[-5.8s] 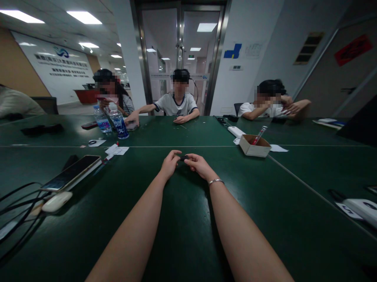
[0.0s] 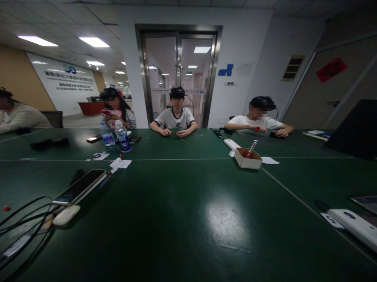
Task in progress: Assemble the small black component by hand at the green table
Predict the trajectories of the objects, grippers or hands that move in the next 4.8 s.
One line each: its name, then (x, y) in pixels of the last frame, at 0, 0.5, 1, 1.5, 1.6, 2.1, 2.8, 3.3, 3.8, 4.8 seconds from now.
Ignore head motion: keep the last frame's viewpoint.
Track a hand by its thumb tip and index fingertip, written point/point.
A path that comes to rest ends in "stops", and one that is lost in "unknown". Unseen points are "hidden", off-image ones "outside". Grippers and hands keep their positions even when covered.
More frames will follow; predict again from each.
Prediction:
small black component body: hidden hidden (116, 229) (186, 173) (188, 173) (189, 173) (189, 171) (186, 170) stops

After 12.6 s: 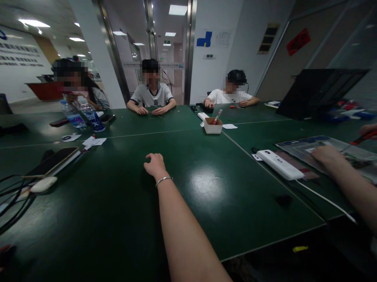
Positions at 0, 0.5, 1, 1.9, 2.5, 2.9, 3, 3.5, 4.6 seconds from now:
small black component body: hidden (151, 156) (179, 146) (179, 144) (163, 143) (162, 142) (162, 141) (161, 141) (158, 139)
small silver-tipped insert: hidden hidden (96, 180) (158, 142) (156, 142) stops

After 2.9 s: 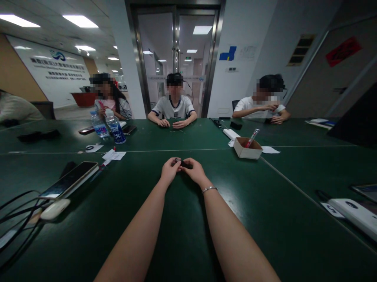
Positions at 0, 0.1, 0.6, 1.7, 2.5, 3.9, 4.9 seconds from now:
left hand: (181, 162)/(181, 160) (180, 161)/(179, 158) (181, 162)/(180, 159) (179, 159)/(178, 166) (177, 159)/(177, 169) (177, 162)/(180, 160) (177, 163)/(181, 161)

